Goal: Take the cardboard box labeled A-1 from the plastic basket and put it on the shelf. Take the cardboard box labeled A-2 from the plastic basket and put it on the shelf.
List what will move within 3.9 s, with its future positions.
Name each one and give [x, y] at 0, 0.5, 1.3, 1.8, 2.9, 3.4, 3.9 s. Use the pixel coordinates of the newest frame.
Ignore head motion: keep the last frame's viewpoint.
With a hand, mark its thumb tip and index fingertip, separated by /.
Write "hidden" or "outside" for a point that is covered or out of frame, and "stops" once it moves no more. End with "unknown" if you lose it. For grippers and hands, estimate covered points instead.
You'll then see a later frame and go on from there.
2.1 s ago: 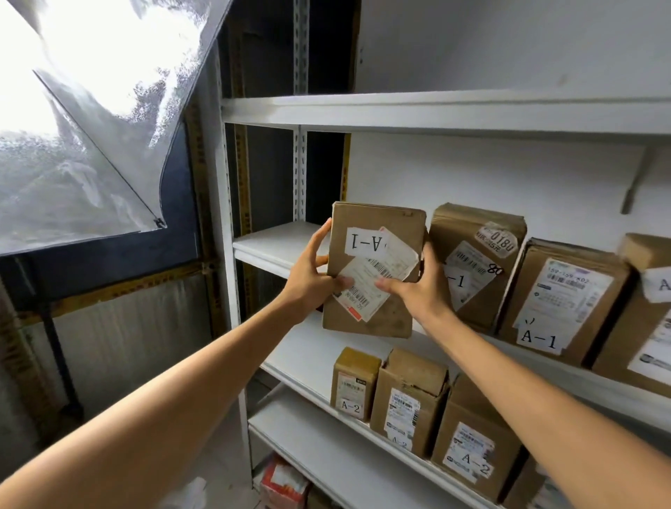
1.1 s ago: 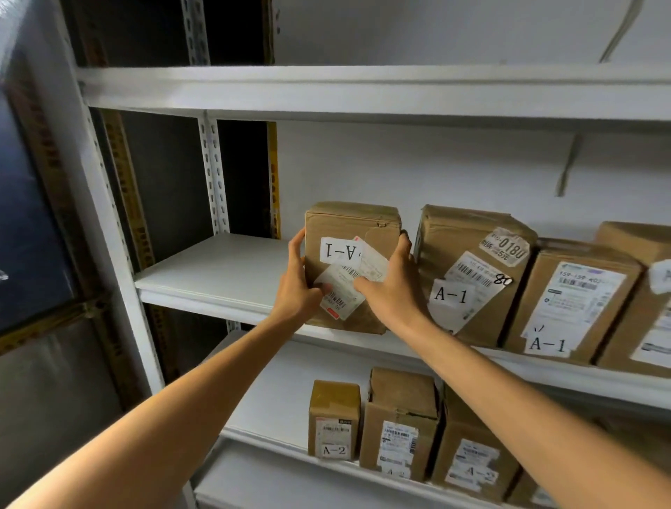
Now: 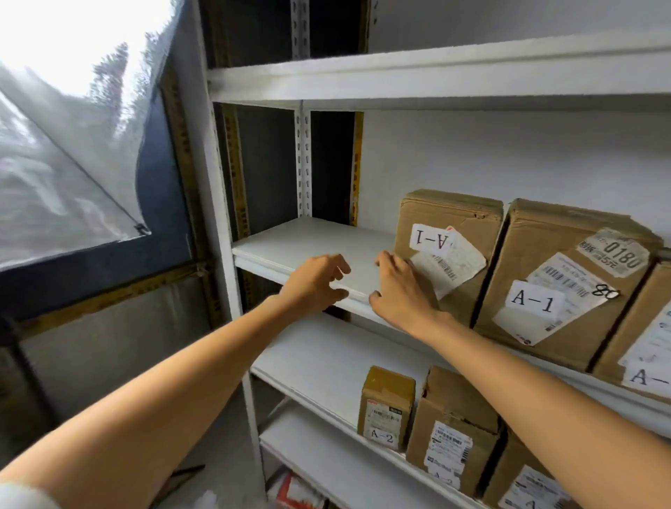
left hand: [348, 291]/[348, 269] [243, 403]/[232, 381] unknown
right hand: [375, 288]/[378, 262] [276, 383]/[267, 350] unknown

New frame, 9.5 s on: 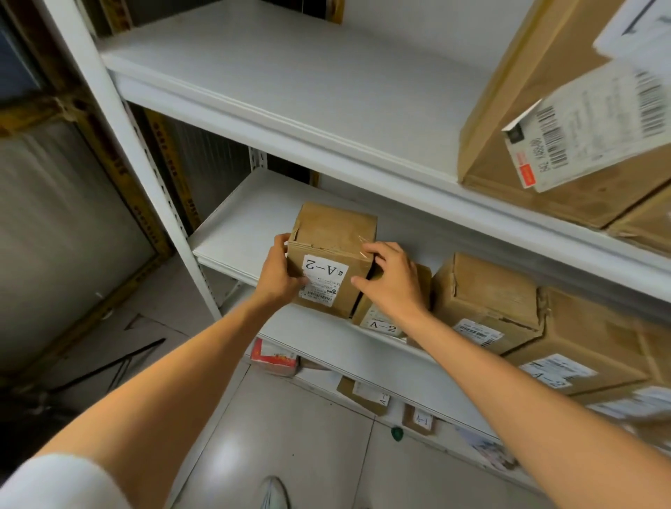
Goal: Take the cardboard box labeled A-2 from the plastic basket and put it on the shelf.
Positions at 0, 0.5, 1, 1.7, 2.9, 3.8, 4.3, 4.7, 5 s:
brown A-2 cardboard box: [330, 259] [345, 278] stops
left hand: [303, 282]/[294, 242] [302, 301]/[275, 256] outside unknown
right hand: [351, 279]/[360, 245] [361, 290]/[352, 250] [264, 478]/[222, 448] unknown

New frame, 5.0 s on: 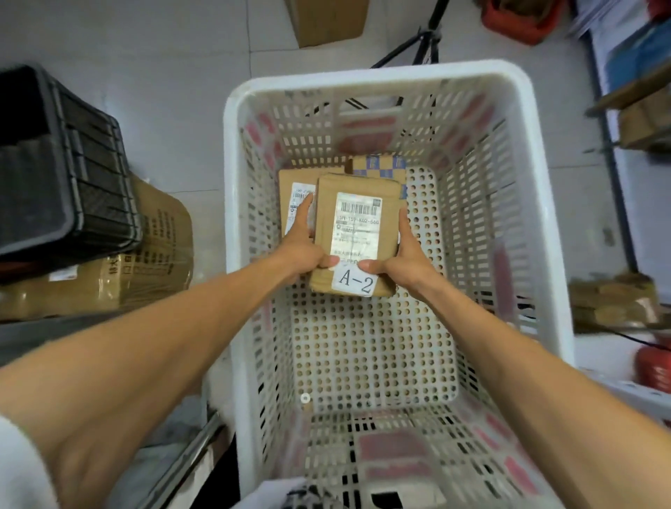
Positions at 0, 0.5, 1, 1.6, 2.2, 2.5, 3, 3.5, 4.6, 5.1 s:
brown A-2 cardboard box with small number sticker: [355, 235] [416, 220] hidden hidden hidden hidden hidden hidden hidden hidden
left hand: [336, 263]/[310, 195] [415, 312]/[328, 162] unknown
right hand: [360, 271]/[395, 211] [455, 320]/[515, 154] unknown

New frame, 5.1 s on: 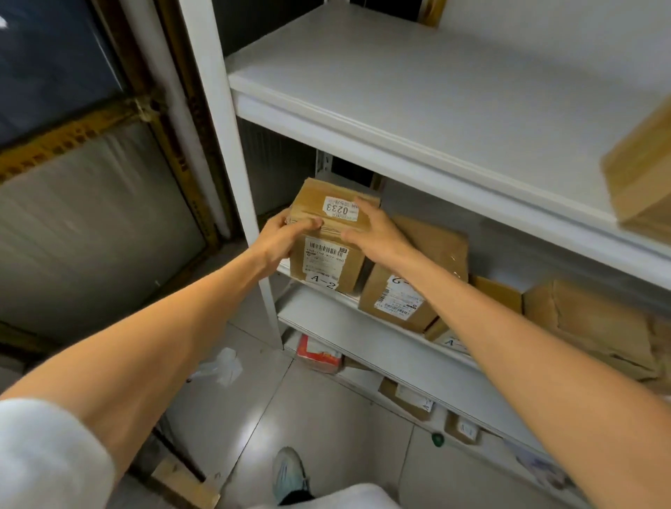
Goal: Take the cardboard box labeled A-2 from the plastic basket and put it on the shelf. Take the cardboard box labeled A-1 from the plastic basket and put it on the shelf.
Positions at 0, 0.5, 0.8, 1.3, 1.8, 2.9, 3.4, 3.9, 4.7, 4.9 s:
brown A-2 cardboard box with small number sticker: [332, 236] [334, 239] [341, 254] stops
left hand: [318, 220]/[312, 216] [326, 224]/[302, 201] [275, 255]/[258, 229] outside unknown
right hand: [340, 235]/[350, 194] [343, 241]/[342, 205] [317, 254]/[305, 226] outside/[204, 481] unknown

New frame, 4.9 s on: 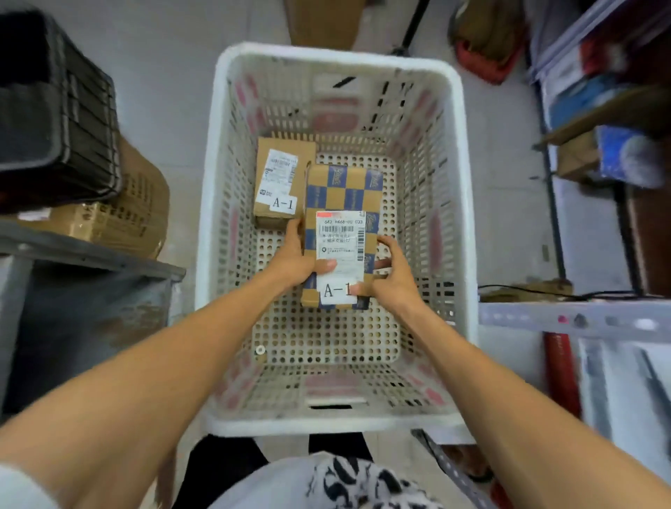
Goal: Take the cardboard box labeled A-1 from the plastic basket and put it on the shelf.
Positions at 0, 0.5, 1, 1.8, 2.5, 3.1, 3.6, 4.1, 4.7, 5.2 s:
blue checkered A-1 cardboard box: [342, 237] [399, 207] outside hidden hidden hidden hidden hidden hidden hidden
left hand: [336, 264]/[304, 221] [342, 306]/[331, 162] outside unknown
right hand: [354, 290]/[371, 240] [421, 355]/[497, 265] outside unknown

